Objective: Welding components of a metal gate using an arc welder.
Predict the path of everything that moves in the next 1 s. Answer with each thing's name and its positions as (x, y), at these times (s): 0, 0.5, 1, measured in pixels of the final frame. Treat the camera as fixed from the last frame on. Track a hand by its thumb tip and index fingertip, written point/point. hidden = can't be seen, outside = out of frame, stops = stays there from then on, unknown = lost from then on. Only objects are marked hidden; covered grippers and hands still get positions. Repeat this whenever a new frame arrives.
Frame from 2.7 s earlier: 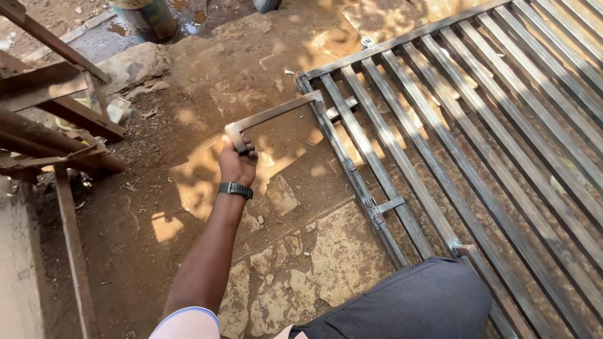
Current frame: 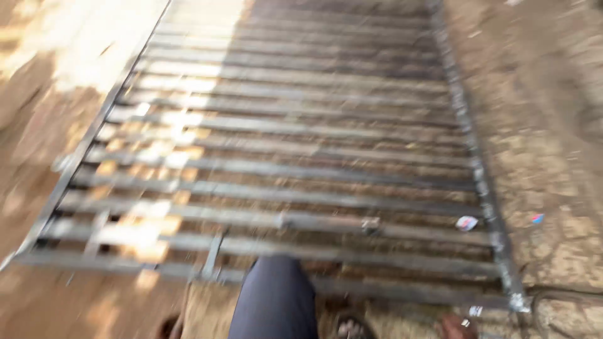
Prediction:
left hand: (185, 315)/(183, 310) (195, 266)/(202, 271) (193, 251)/(200, 263)
right hand: (435, 320)/(438, 307) (420, 289)/(435, 284) (421, 283)/(412, 295)

